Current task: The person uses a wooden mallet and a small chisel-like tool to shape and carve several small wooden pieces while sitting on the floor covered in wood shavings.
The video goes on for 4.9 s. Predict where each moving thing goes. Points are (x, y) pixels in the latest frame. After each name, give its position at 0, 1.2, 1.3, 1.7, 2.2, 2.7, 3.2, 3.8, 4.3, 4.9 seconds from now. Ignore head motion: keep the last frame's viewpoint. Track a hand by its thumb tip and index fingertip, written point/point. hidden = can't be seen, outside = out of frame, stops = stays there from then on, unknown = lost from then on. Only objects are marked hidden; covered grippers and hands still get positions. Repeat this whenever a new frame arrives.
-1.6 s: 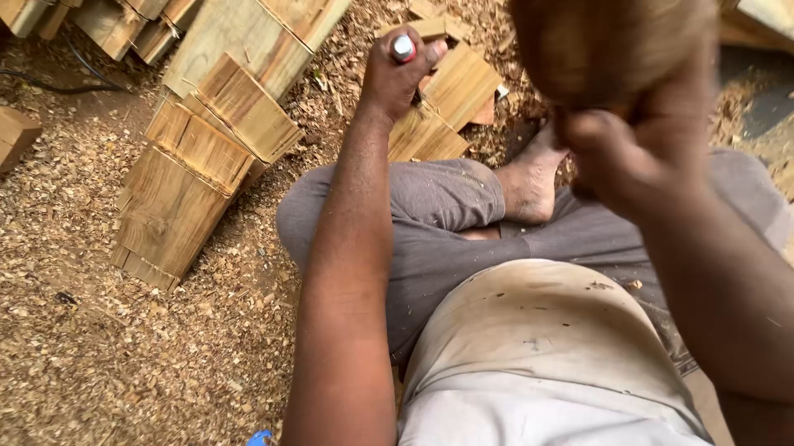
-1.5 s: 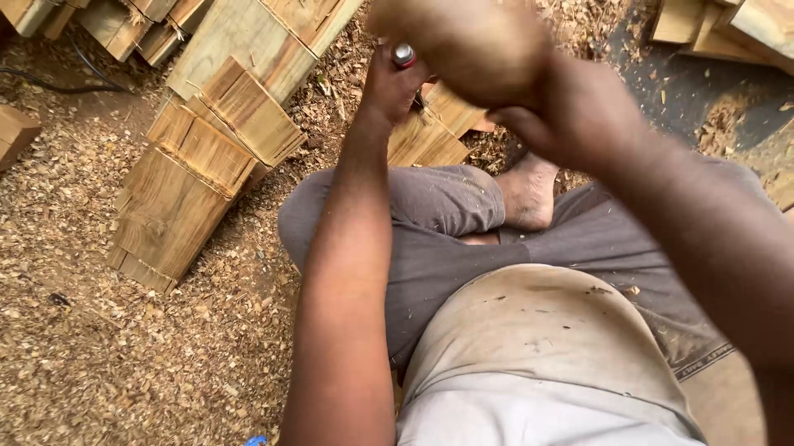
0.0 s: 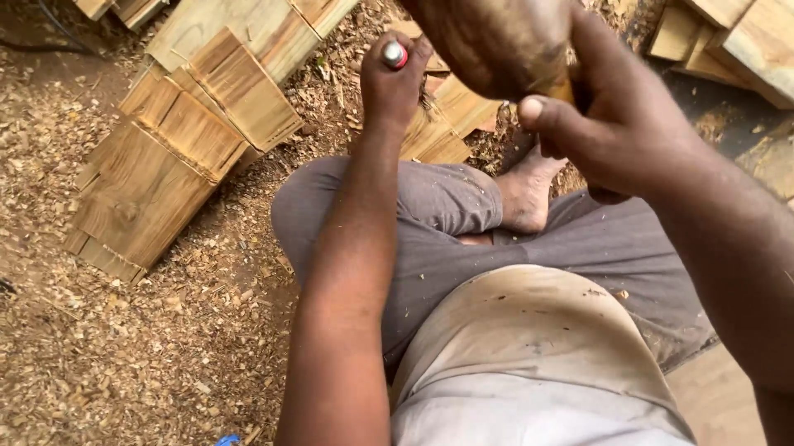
wooden mallet: (515, 52) (536, 80) (535, 90) (625, 125) (586, 122) (583, 133) (589, 133) (591, 133) (605, 125) (590, 115)
chisel with red and black handle: (395, 56) (469, 88) (481, 87) (603, 104) (565, 109) (564, 118) (568, 118) (565, 123) (581, 110) (579, 119)
wooden plank with notched ends: (447, 120) (447, 120) (447, 120) (459, 72) outside (432, 48) (416, 105) (401, 120) (395, 97) (456, 78)
left hand: (421, 43)/(414, 60) (495, 90)/(484, 78) (505, 80)/(493, 74) (462, 117)/(448, 34) outside (382, 67)/(361, 21) (396, 129)/(384, 79) (394, 172)/(398, 162) (355, 177)/(349, 145) (377, 138)/(391, 118)
right hand: (522, 108)/(543, 17) (513, 139)/(505, 131) (521, 139)/(508, 136) (585, 128)/(576, 130) (559, 132)/(546, 133) (560, 138)/(546, 138) (564, 135)/(554, 138) (563, 142)/(556, 142) (581, 131)/(566, 132) (558, 127)/(552, 130)

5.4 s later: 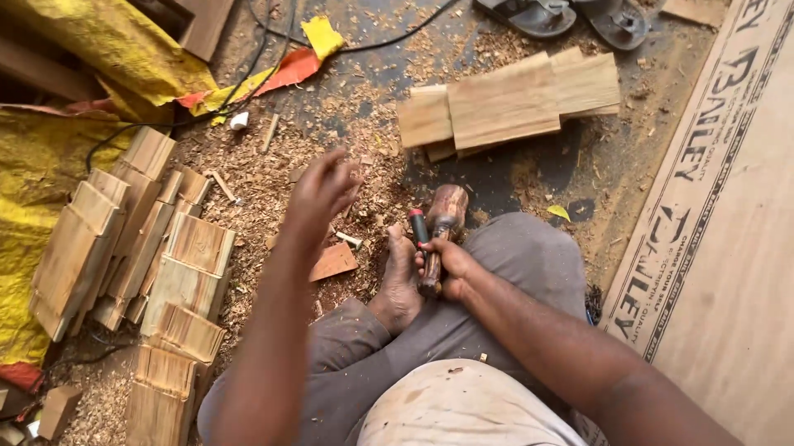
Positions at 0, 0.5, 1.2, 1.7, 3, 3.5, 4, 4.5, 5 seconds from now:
wooden mallet: (443, 227) (432, 223) (436, 212) (433, 202) (422, 197) (426, 200) (422, 200) (431, 191) (433, 194)
chisel with red and black handle: (419, 229) (410, 231) (416, 223) (415, 216) (402, 207) (405, 208) (400, 209) (410, 199) (410, 205)
wooden plank with cross grooves: hidden hidden hidden hidden outside (85, 360) (182, 353) (192, 312) (205, 308)
left hand: (342, 178)/(343, 165) (396, 282)/(382, 259) (350, 349)/(331, 321) (236, 413)/(214, 390) outside outside (115, 389)/(70, 393) (90, 335)/(106, 346) (116, 338)/(120, 344)
right hand: (426, 244)/(419, 250) (419, 244)/(416, 248) (428, 232)/(423, 239) (427, 227)/(423, 232) (414, 216)/(409, 223) (418, 216)/(414, 223) (412, 217)/(408, 223) (421, 207)/(417, 215) (423, 213)/(419, 217)

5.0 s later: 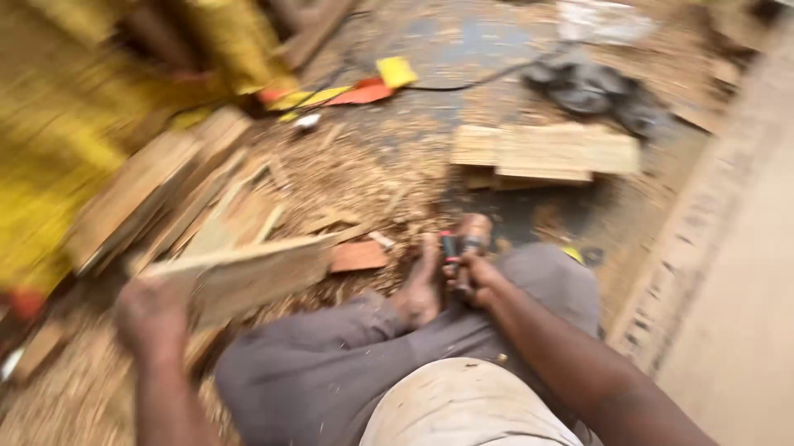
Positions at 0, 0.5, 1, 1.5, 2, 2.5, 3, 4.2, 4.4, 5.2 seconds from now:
wooden mallet: (470, 244) (470, 243) (465, 250) (449, 235) (460, 227) (469, 232) (482, 236) (469, 260) (468, 262) (472, 257)
chisel with red and black handle: (447, 248) (449, 247) (444, 251) (430, 240) (438, 230) (447, 234) (460, 236) (448, 263) (447, 265) (450, 258)
wooden plank with cross grooves: (242, 279) (255, 273) (252, 271) (210, 301) (222, 302) (234, 300) (275, 281) (302, 260) (289, 261) (262, 274)
left hand: (159, 277)/(156, 285) (179, 272)/(178, 296) (161, 262)/(166, 285) (105, 315)/(127, 329) (123, 338)/(145, 350) (136, 327)/(152, 341) (224, 294)/(199, 296) (268, 244)/(253, 264) (255, 241)/(241, 264) (199, 270)/(178, 250)
right hand: (457, 258)/(452, 261) (454, 258)/(447, 263) (450, 263)/(445, 267) (441, 249)/(435, 256) (451, 241)/(443, 249) (456, 244)/(450, 250) (469, 249)/(462, 255) (453, 278)/(445, 283) (453, 278)/(445, 283) (456, 271)/(449, 275)

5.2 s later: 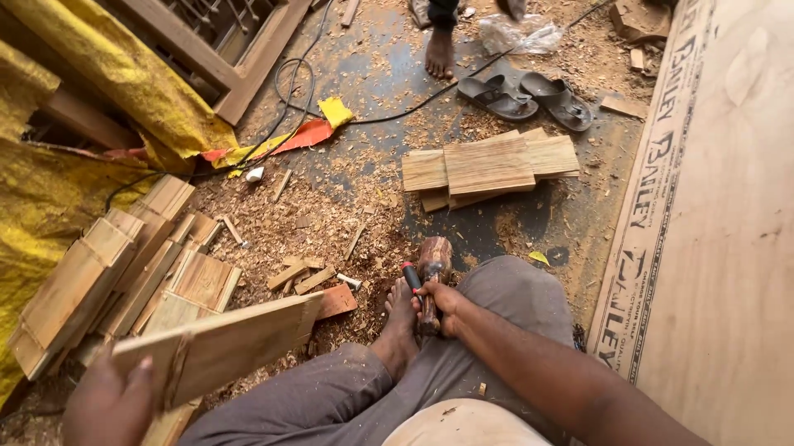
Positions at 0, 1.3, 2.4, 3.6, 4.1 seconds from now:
wooden mallet: (433, 273) (426, 272) (426, 275) (430, 274) (420, 293)
chisel with red and black handle: (412, 279) (405, 278) (408, 286) (413, 288) (402, 306)
wooden plank with cross grooves: (217, 347) (243, 367) (318, 319) (328, 328) (324, 304)
left hand: (143, 363)/(116, 347) (207, 368)/(183, 377) (253, 426)/(227, 422) (344, 296)/(329, 288) (326, 300)/(320, 304)
right hand: (421, 290)/(415, 296) (418, 288)/(412, 294) (425, 297)/(419, 305) (431, 308)/(428, 307) (419, 323)/(414, 331)

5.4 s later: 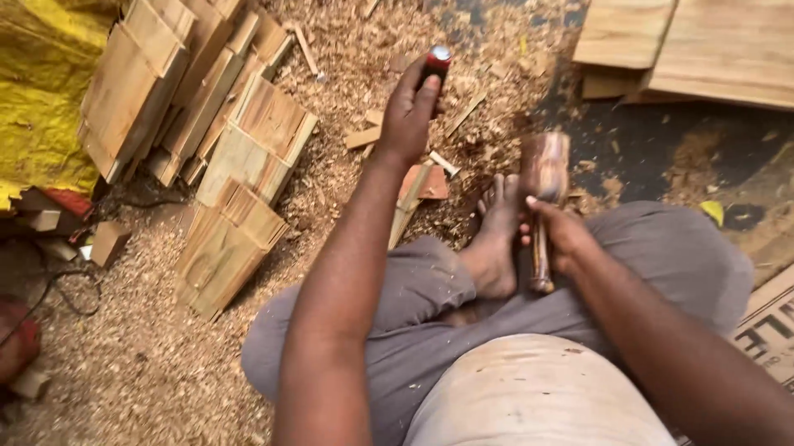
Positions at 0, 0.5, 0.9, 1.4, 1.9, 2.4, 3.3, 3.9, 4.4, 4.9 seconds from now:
wooden mallet: (545, 192) (542, 194) (546, 190) (585, 160) (558, 133) (640, 198) (650, 201) (513, 163) (526, 142) (616, 179)
chisel with red and black handle: (433, 72) (443, 77) (448, 72) (464, 73) (460, 119) (432, 108) (436, 128) (435, 133) (445, 137) (436, 132)
left hand: (433, 83)/(432, 57) (443, 86)/(443, 61) (444, 84)/(442, 57) (460, 91)/(456, 67) (466, 128)/(470, 110) (455, 135)/(442, 104) (462, 141)/(441, 109) (462, 143)/(449, 109) (463, 149)/(452, 122) (461, 146)/(441, 109)
right hand: (528, 201)/(524, 210) (531, 205)/(530, 206) (533, 201)/(532, 203) (550, 188)/(585, 151) (568, 190)/(583, 111) (622, 235)/(642, 201) (618, 243)/(654, 197) (506, 205)/(524, 122) (524, 196)/(540, 102) (553, 166)/(580, 143)

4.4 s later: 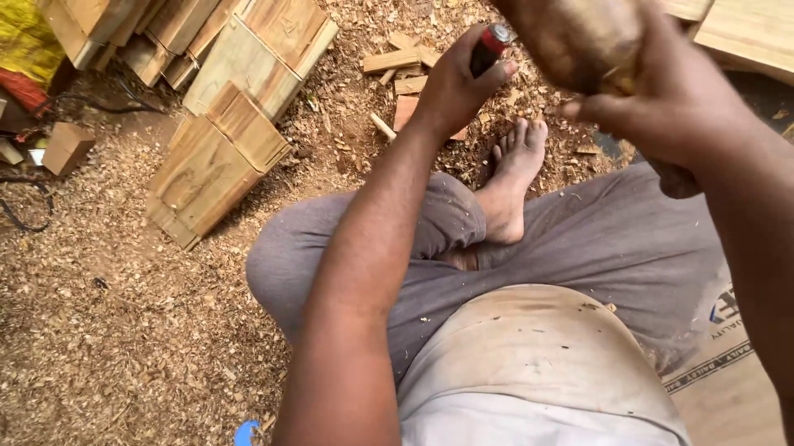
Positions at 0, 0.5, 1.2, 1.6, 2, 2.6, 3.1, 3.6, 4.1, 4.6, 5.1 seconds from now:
wooden mallet: (595, 52) (692, 94) (571, 76) (645, 166) (642, 152) (649, 147) (696, 98) (579, 91) (573, 13) outside (589, 139)
chisel with red and black handle: (489, 48) (479, 41) (470, 61) (417, 84) (411, 78) (419, 80) (408, 78) (411, 103) (400, 110) (392, 118) (336, 85)
left hand: (510, 62)/(496, 34) (507, 59)/(488, 15) (504, 67)/(493, 40) (448, 88)/(428, 61) (455, 75)/(434, 82) (462, 76)/(436, 84) (452, 70)/(425, 88) (451, 96)/(430, 108) (438, 105)/(412, 119) (425, 112)/(418, 84) (373, 50)/(372, 60)
right hand: (578, 114)/(621, 7) (629, 74)/(657, 55) (564, 145)/(591, 48) (631, 207)/(652, 172) (627, 190)/(650, 156) (627, 185)/(645, 156) (600, 168)/(706, 88) (495, 169)/(527, 99) (511, 147)/(524, 110) (500, 215)/outside (599, 207)/(617, 146)

